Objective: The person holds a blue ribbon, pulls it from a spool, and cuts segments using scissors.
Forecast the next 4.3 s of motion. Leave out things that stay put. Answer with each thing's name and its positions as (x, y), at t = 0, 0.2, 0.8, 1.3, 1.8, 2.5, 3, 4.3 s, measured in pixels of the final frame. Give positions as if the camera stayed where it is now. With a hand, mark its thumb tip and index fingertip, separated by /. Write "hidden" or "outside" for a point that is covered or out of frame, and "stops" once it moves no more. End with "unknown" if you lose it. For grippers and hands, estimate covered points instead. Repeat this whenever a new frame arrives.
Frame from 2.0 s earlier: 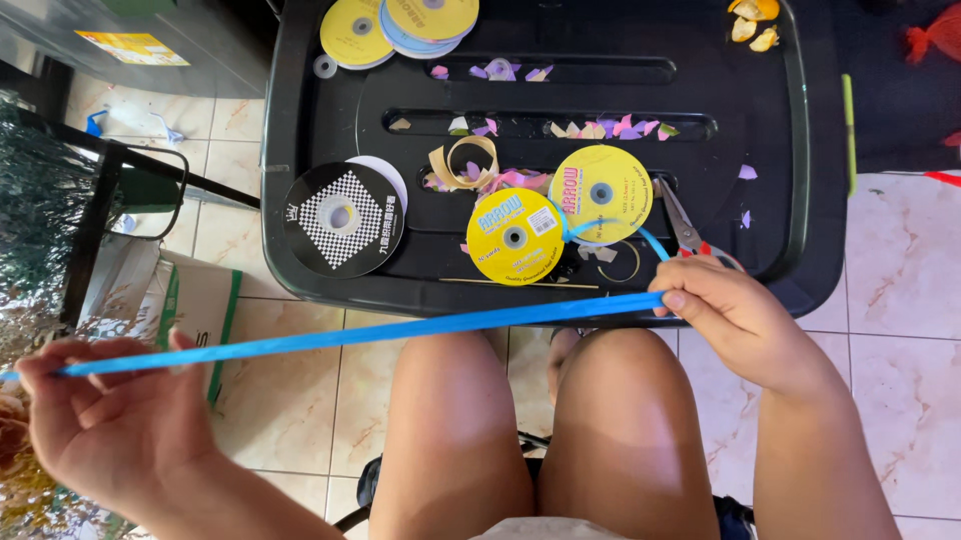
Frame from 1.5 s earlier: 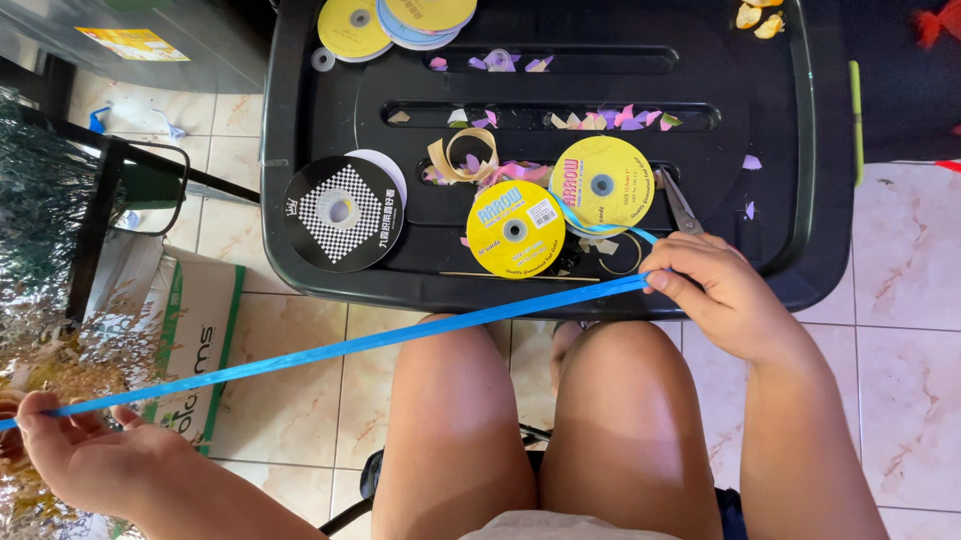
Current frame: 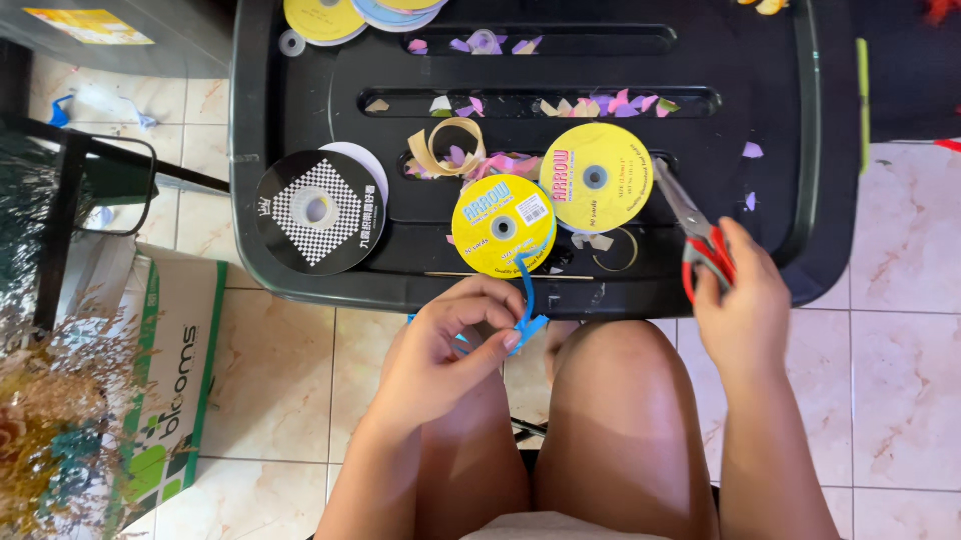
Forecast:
blue ribbon: (527, 324) (522, 328) (526, 337) (530, 323) (541, 330) (443, 362) (332, 397) (533, 359)
red and grey scissors: (700, 240) (656, 340) (597, 391) (591, 386) (624, 350) (683, 256) stops
left hand: (517, 336)/(512, 351) (511, 336)/(508, 348) (516, 344)/(511, 359) (525, 328)/(523, 335) (530, 333)/(531, 340) unknown
right hand: (699, 273)/(720, 224) (686, 394)/(626, 330) (644, 438)/(561, 402) (616, 423)/(558, 396) (638, 376)/(579, 348) (558, 304)/(573, 243) (520, 171)/(505, 181) (565, 367)/(547, 344)

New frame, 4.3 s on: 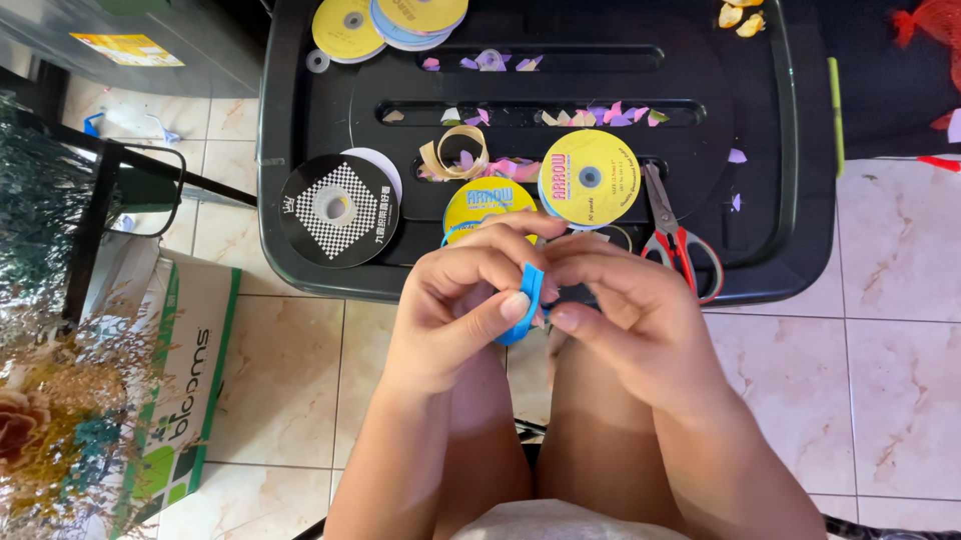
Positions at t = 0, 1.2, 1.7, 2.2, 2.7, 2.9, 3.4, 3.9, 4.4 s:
blue ribbon: (529, 297) (609, 236) (615, 227) (587, 224) (449, 245) (393, 277) (394, 288) (559, 260) (576, 276)
left hand: (527, 300)/(529, 313) (589, 237)/(608, 256) (619, 243)/(612, 262) (594, 234)/(600, 240) (295, 198)/(308, 188) (135, 252)/(137, 241) (99, 307)/(106, 299) (554, 267)/(531, 217) (555, 279)/(552, 288)
right hand: (556, 308)/(541, 291) (611, 284)/(610, 272) (615, 279)/(608, 262) (605, 286)/(600, 251) (617, 290)/(604, 306) (651, 292)/(652, 323) (691, 258)/(688, 285) (590, 251)/(589, 267) (600, 266)/(598, 276)

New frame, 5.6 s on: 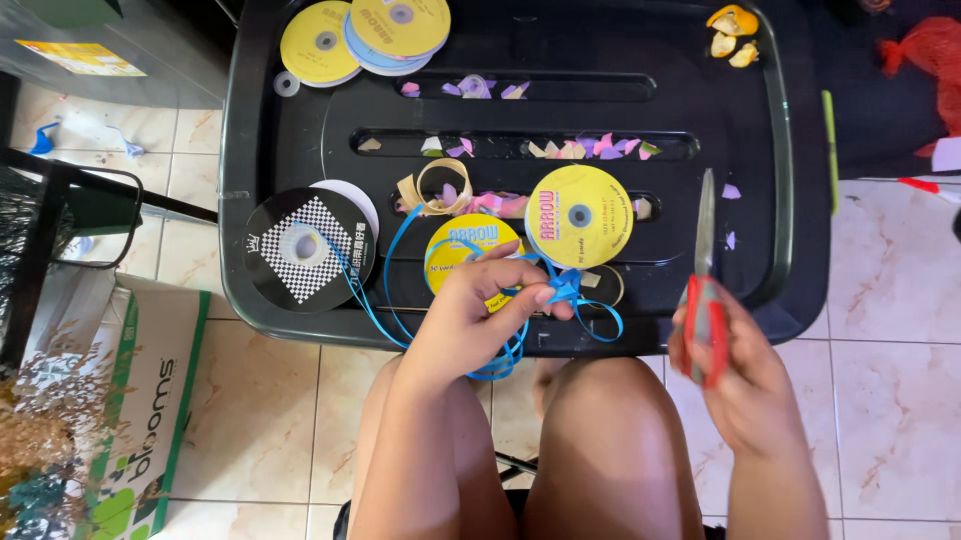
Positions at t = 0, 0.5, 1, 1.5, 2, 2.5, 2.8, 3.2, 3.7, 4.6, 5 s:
blue ribbon: (562, 288) (568, 302) (572, 309) (568, 300) (546, 295) (549, 308) (488, 279) (497, 264) (497, 278) (531, 237) (513, 253)
red and grey scissors: (703, 288) (601, 364) (590, 349) (635, 327) (668, 296) (641, 305) stops
left hand: (550, 289)/(552, 313) (558, 299)/(554, 325) (565, 308)/(568, 323) (562, 301)/(560, 324) (539, 296)/(546, 323) (537, 305)/(536, 340) (468, 247)/(486, 275) (485, 228)/(502, 244) (474, 234)/(490, 245) (519, 240)/(533, 249) (509, 236)/(525, 244)
right hand: (704, 350)/(695, 288) (650, 422)/(574, 370) (628, 404)/(568, 359) (631, 361)/(619, 317) (688, 320)/(694, 285) (558, 322)/(552, 317) (558, 353)/(553, 326) (610, 290)/(597, 290) (577, 253)/(568, 251) (531, 272)/(534, 261) (514, 300)/(515, 291)

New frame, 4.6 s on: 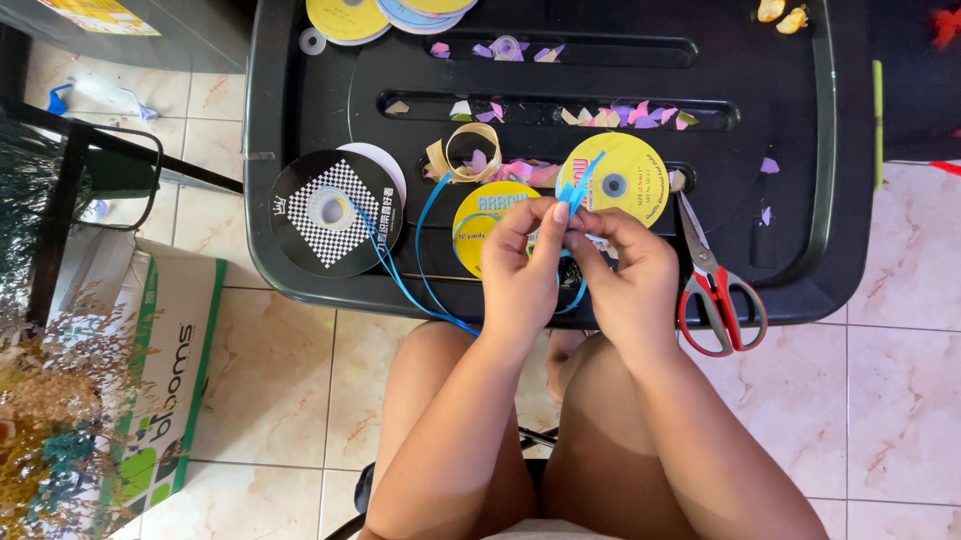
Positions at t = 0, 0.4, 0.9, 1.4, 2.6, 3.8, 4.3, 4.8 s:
blue ribbon: (571, 202) (552, 219) (551, 218) (556, 227) (562, 239) (422, 266) (324, 338) (332, 345)
left hand: (559, 204)/(573, 214) (549, 200)/(565, 208) (552, 197)/(565, 197) (546, 199)/(578, 206) (566, 207)/(572, 189) (162, 265)/(172, 245) outside outside
right hand: (567, 239)/(571, 228) (550, 266)/(552, 257) (538, 270)/(539, 262) (551, 267)/(551, 258) (582, 238)/(574, 216) (654, 271)/(634, 288) (659, 283)/(657, 312) (653, 267)/(649, 288)

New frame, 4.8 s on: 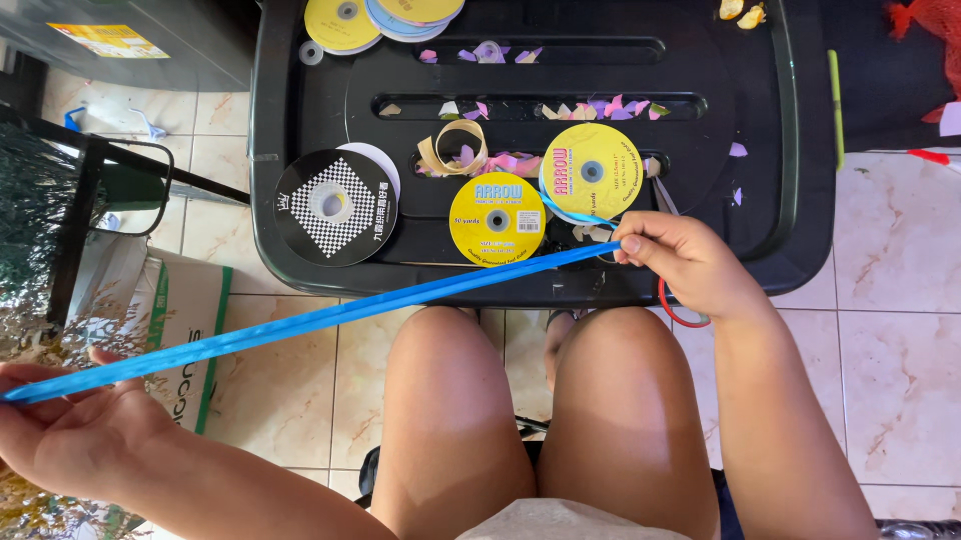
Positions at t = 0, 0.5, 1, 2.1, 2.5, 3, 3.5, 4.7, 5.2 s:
blue ribbon: (330, 316) (332, 318) (524, 282) (518, 253) (519, 259) (534, 267) (536, 269) (449, 395) (409, 375)
red and grey scissors: (665, 207) (665, 207) (665, 207) (669, 280) (589, 311) (564, 272) (564, 273) (677, 244) (677, 244)
left hand: outside/(1, 391) (28, 394)/(24, 381) (538, 281)/(530, 269) (507, 262)/(516, 280) (506, 266)/(512, 280) (522, 281)/(524, 296) (522, 279)/(528, 291) (363, 453)/(351, 467) unknown
right hand: (624, 239)/(622, 259) (609, 238)/(602, 250) (551, 270)/(556, 282) (680, 321)/(682, 279) (674, 367)/(560, 357) (630, 332)/(550, 314) (604, 325)/(550, 319) (480, 330)/(459, 281) (501, 235)/(483, 163)

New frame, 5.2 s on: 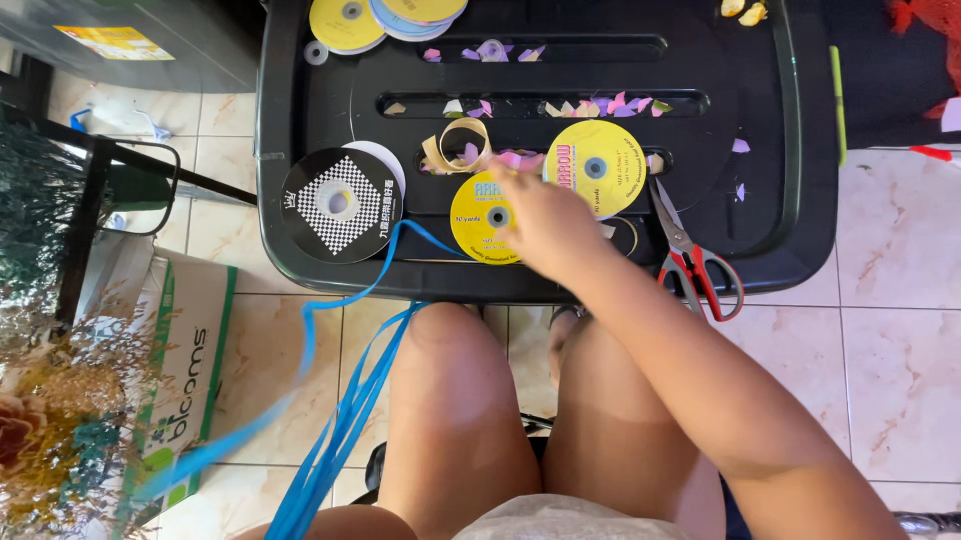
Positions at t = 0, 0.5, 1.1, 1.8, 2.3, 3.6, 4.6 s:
blue ribbon: (416, 373) (386, 360) (521, 228) (538, 304) (534, 228) (588, 191) (546, 218)
right hand: (505, 234)/(487, 163) (500, 219)/(497, 224) (687, 191)/(676, 83) (628, 279)/(570, 247) (666, 282)/(652, 274) (600, 261)/(593, 253) (587, 260)/(570, 285)

